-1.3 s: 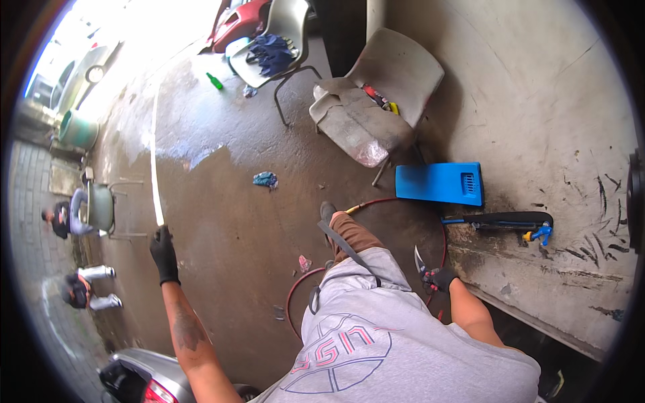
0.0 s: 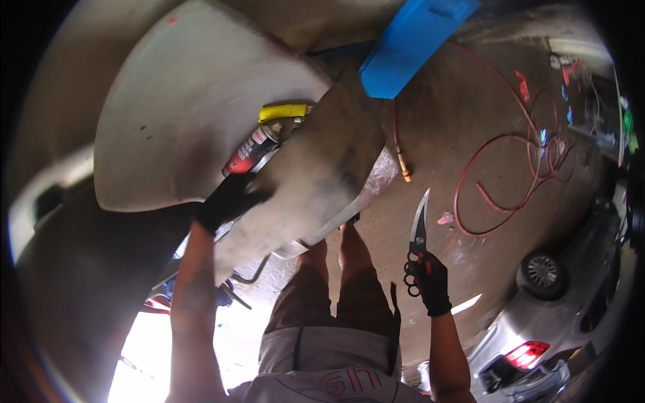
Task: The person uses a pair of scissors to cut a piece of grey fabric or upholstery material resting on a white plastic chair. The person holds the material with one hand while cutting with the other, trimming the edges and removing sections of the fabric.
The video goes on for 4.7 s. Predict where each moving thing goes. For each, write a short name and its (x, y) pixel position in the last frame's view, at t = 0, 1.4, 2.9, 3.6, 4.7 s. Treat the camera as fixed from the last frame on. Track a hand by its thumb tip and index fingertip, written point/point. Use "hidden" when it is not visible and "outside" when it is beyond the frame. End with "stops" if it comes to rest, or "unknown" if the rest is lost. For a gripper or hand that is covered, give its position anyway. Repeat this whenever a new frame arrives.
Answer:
knife with red and black knuckle handle: (418, 242) (339, 180) hidden (335, 200) (341, 201)
large grey sheet of material: (307, 171) (335, 213) (337, 229) (334, 235) (339, 242)
left hand: (268, 198)/(267, 176) (318, 195)/(306, 187) (318, 198)/(312, 196) (320, 209)/(318, 205) (324, 213)/(323, 205)
right hand: (414, 264)/(414, 256) (359, 221)/(350, 186) (340, 213)/(336, 194) (349, 222)/(342, 202) (348, 217)/(337, 194)

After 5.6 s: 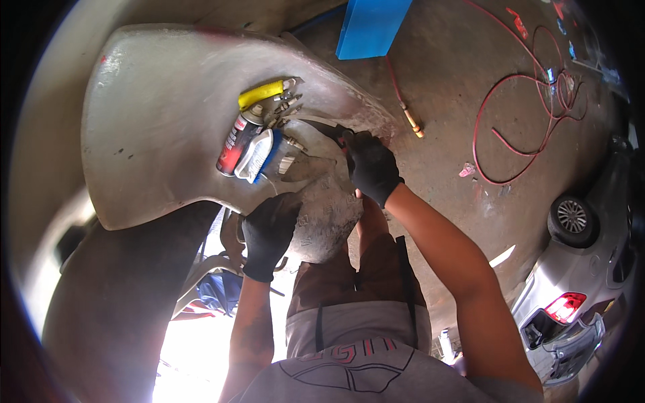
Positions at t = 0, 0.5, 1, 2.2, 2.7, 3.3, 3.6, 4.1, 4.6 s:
knife with red and black knuckle handle: (337, 133) (333, 134) (333, 134) (330, 140) (365, 147) (327, 195) (335, 195) (335, 205) (385, 174)
large grey sheet of material: (324, 215) (355, 228) (320, 215) (315, 212) (322, 212) (314, 211) (321, 216) (326, 216) (312, 206)
small angular grey offcut: (307, 168) (396, 145) (297, 92) stops
left hand: (294, 208)/(295, 199) (340, 239)/(340, 222) (299, 218)/(286, 200) (291, 216)/(283, 203) (302, 204)/(293, 190) (297, 200)/(287, 196) (306, 204)/(292, 198) (311, 199)/(307, 188) (291, 187)/(285, 179)
right hand: (350, 164)/(349, 132) (405, 123)/(400, 133) (327, 107)/(343, 90) (359, 161)/(353, 139) (381, 159)/(374, 140) (369, 222)/(354, 190) (374, 224)/(358, 190) (365, 249)/(349, 207) (389, 203)/(389, 182)

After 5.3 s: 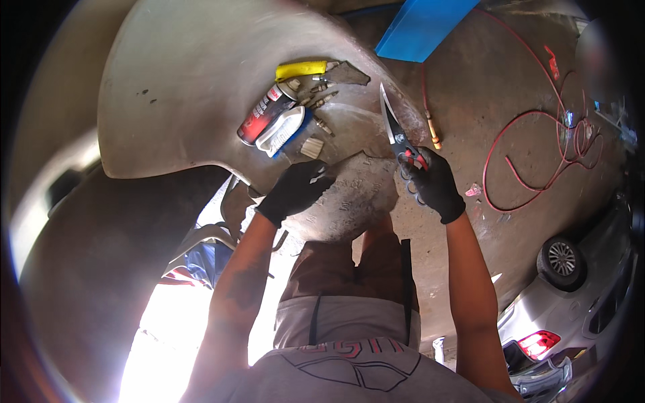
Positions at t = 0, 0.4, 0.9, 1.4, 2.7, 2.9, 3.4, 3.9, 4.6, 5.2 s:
knife with red and black knuckle handle: (400, 141) (350, 174) (339, 174) (339, 175) (362, 182) (366, 180) (369, 183) (369, 184) (361, 173) (375, 122)
large grey sheet of material: (348, 197) (342, 202) (341, 208) (340, 213) (346, 216) (351, 214) (352, 213) (357, 217) (350, 211) (355, 211)
left hand: (332, 177)/(326, 170) (335, 178)/(332, 168) (333, 183)/(334, 175) (332, 184)/(332, 176) (353, 195)/(354, 188) (357, 202)/(358, 193) (339, 193)/(335, 186) (357, 212)/(347, 212) (354, 243)/(348, 234) (338, 223)/(335, 214)
right hand: (404, 164)/(407, 156) (377, 220)/(364, 177) (365, 219)/(350, 180) (365, 218)/(354, 181) (378, 209)/(379, 201) (385, 203)/(384, 194) (409, 204)/(383, 184) (386, 200)/(379, 183) (376, 182)/(363, 174) (403, 140)/(381, 117)

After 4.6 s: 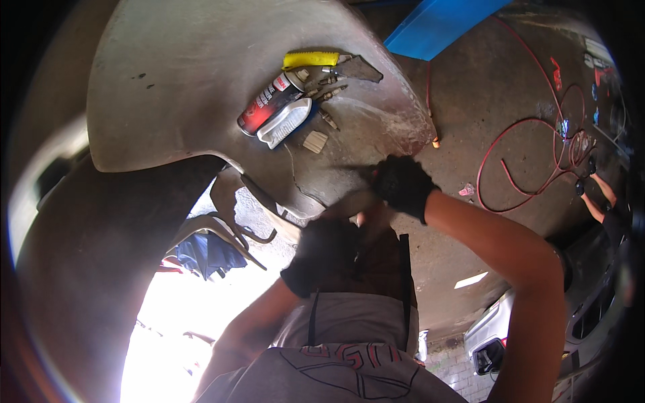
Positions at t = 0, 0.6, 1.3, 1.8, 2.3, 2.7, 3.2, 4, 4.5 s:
knife with red and black knuckle handle: (367, 171) (385, 120) stops
large grey sheet of material: (355, 210) (362, 211) (373, 212) (361, 189) (354, 180) (354, 180) (361, 179) (333, 175) (333, 173)
elongated grey offcut: (353, 179) (353, 179) (369, 170) (456, 98) (381, 126) (369, 127) (281, 59) stops
left hand: (357, 242)/(352, 232) (344, 222)/(341, 213) (356, 228)/(351, 215) (370, 173)/(366, 161) (366, 120)/(362, 107) (357, 121)/(346, 133) (353, 152)/(336, 125) (299, 177)/(294, 162) (317, 173)/(311, 154)
right hand: (381, 181)/(368, 171) (411, 140)/(391, 115) (386, 169)/(376, 156) (460, 120)/(450, 117) (398, 144)/(390, 128) (386, 143)/(383, 137) (425, 130)/(426, 120) (394, 146)/(397, 125) (392, 145)/(394, 123)

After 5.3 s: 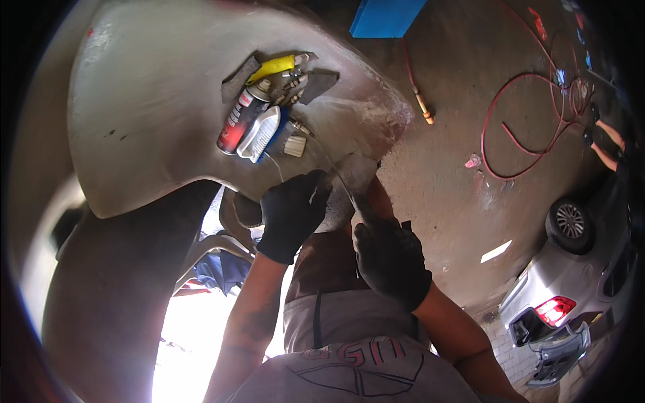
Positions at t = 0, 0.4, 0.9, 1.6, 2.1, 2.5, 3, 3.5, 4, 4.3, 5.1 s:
knife with red and black knuckle handle: (352, 199) (351, 201) (337, 182) (332, 201) (350, 203) (359, 214) (353, 206) (366, 205) (349, 195) (340, 193) (360, 116)
large grey sheet of material: (340, 191) (343, 196) (340, 218) (336, 226) (351, 223) (355, 225) (350, 223) (350, 221) (336, 213) (342, 216) (344, 207)
left hand: (327, 190)/(322, 176) (332, 186)/(324, 179) (331, 198)/(329, 197) (323, 207)/(318, 208) (341, 203)/(337, 202) (347, 216)/(339, 215) (340, 218)/(335, 214) (345, 215)/(337, 215) (333, 226)/(326, 229) (345, 237)/(333, 238) (327, 228)/(319, 232)
right hand: (358, 236)/(359, 198) (368, 243)/(363, 204) (353, 214)/(345, 181) (356, 228)/(351, 209) (375, 240)/(369, 208) (381, 244)/(373, 214) (378, 237)/(369, 208) (394, 232)/(384, 208) (366, 212)/(363, 200) (350, 211)/(344, 194) (386, 144)/(369, 118)

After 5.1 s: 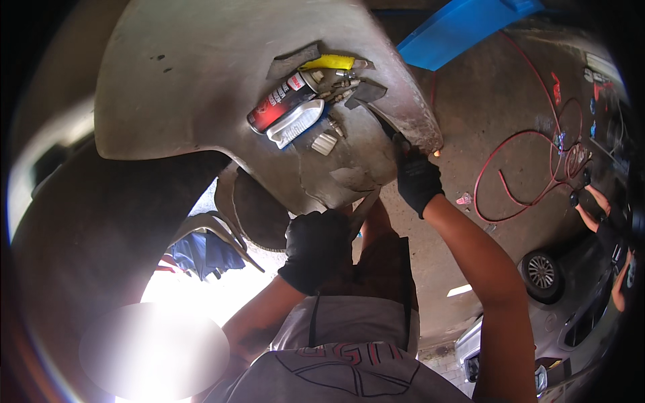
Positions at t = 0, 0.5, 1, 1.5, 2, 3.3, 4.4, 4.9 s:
knife with red and black knuckle handle: (393, 134) (376, 148) (378, 151) (378, 151) (376, 151) (362, 215) (366, 211) (356, 192)
large grey sheet of material: (361, 214) (364, 212) (351, 252) (371, 220) (347, 213) (351, 212) (349, 200) (339, 215)
short rounded grey offcut: (352, 177) (352, 177) (412, 141) (392, 79) (381, 93) stops
left hand: (345, 230)/(335, 233) (349, 230)/(336, 231) (359, 252)/(351, 255) (347, 242)/(343, 237) (330, 226)/(330, 213) (335, 220)/(330, 211) (334, 210)/(330, 205) (326, 212)/(321, 208)
right hand: (408, 166)/(399, 137) (393, 177)/(387, 152) (422, 142)/(420, 139) (373, 94)/(380, 78) (387, 173)/(387, 148) (386, 266)/(375, 230) (376, 252)/(372, 217) (371, 237)/(369, 203)

